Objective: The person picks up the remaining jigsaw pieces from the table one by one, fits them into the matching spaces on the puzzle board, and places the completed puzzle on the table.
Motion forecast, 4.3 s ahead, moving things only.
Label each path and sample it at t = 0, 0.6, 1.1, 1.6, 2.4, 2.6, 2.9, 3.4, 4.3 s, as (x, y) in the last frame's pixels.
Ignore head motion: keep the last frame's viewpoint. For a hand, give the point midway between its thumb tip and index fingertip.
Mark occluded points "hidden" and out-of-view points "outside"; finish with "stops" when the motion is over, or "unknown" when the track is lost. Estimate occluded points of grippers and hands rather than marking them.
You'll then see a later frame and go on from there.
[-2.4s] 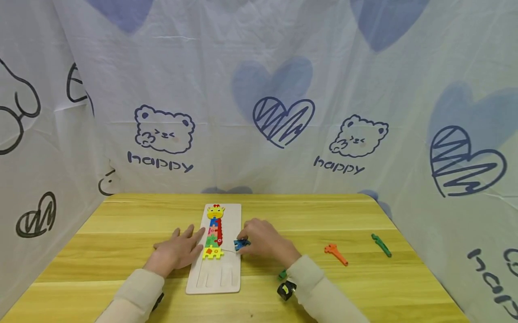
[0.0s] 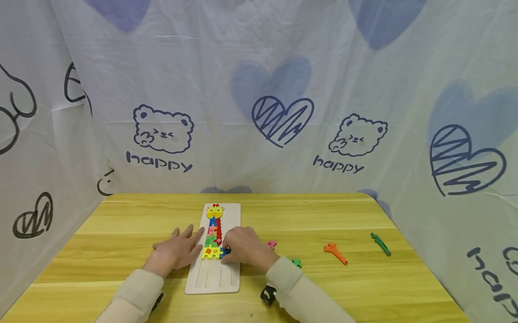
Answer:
pink leg puzzle piece: (271, 244) (271, 244) (266, 246) (260, 248) (261, 248) (260, 250) (261, 251) (254, 250) (231, 256)
right hand: (223, 252) (223, 253) (237, 239) (261, 240) (257, 242) (255, 247) (257, 251) (250, 245) (228, 253)

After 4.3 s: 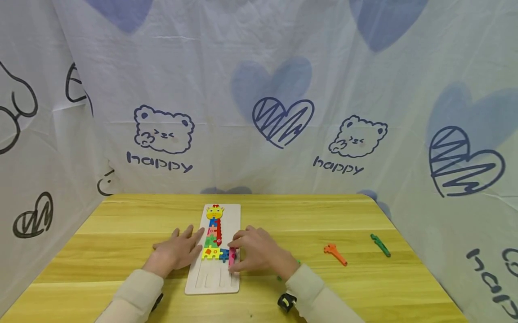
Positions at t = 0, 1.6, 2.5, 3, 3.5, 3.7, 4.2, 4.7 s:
pink leg puzzle piece: (232, 257) (214, 265) (214, 264) (211, 267) (207, 269) stops
right hand: (228, 253) (211, 261) (210, 261) (207, 262) (204, 267) stops

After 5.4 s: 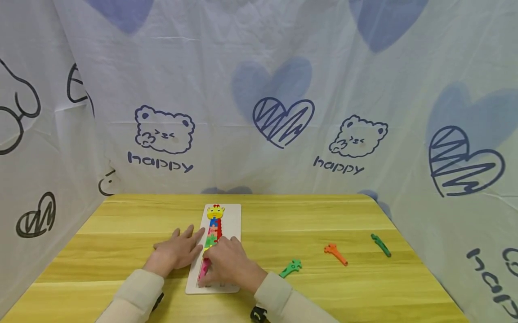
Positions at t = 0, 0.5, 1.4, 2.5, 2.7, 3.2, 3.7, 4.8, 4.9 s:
light green leg puzzle piece: (291, 268) (291, 268) (291, 268) (291, 268) (291, 268) (284, 273) (281, 269) (262, 259) (259, 259)
right hand: (205, 271) (202, 272) (206, 268) (270, 257) (278, 264) (280, 273) (275, 270) (257, 257) (255, 258)

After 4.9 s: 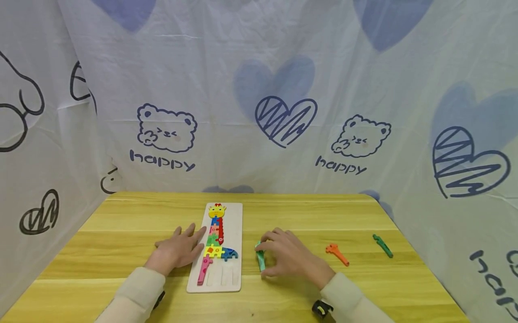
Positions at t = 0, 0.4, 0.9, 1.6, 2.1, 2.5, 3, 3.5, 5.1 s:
light green leg puzzle piece: (261, 258) (247, 257) (236, 258) (222, 263) (217, 266) (214, 269) stops
right hand: (256, 257) (244, 258) (232, 255) (218, 260) (212, 264) (209, 267) stops

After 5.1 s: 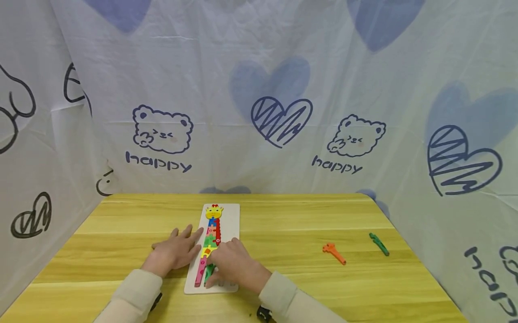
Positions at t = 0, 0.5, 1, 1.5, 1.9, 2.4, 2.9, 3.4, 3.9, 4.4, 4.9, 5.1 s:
orange leg puzzle piece: (334, 253) (334, 253) (334, 253) (334, 253) (334, 253) (334, 253) (335, 254) (334, 257) (333, 256) (319, 250) (305, 246) (299, 245)
right hand: (207, 271) (210, 269) (225, 262) (269, 249) (296, 246) (322, 251) (327, 251) (326, 255) (325, 254) (310, 249) (298, 245) (292, 244)

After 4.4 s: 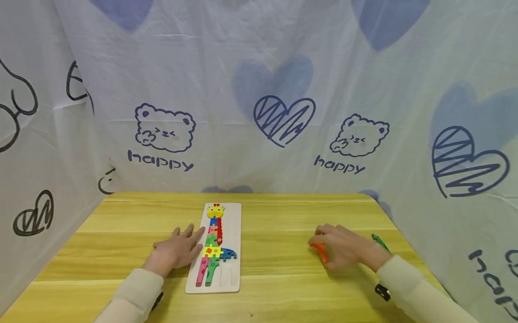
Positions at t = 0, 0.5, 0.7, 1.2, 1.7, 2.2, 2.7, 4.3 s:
orange leg puzzle piece: (321, 251) (306, 246) (301, 246) (280, 246) (260, 250) (247, 256) (237, 261) (223, 271)
right hand: (312, 250) (299, 245) (294, 244) (273, 244) (254, 248) (240, 254) (230, 258) (218, 267)

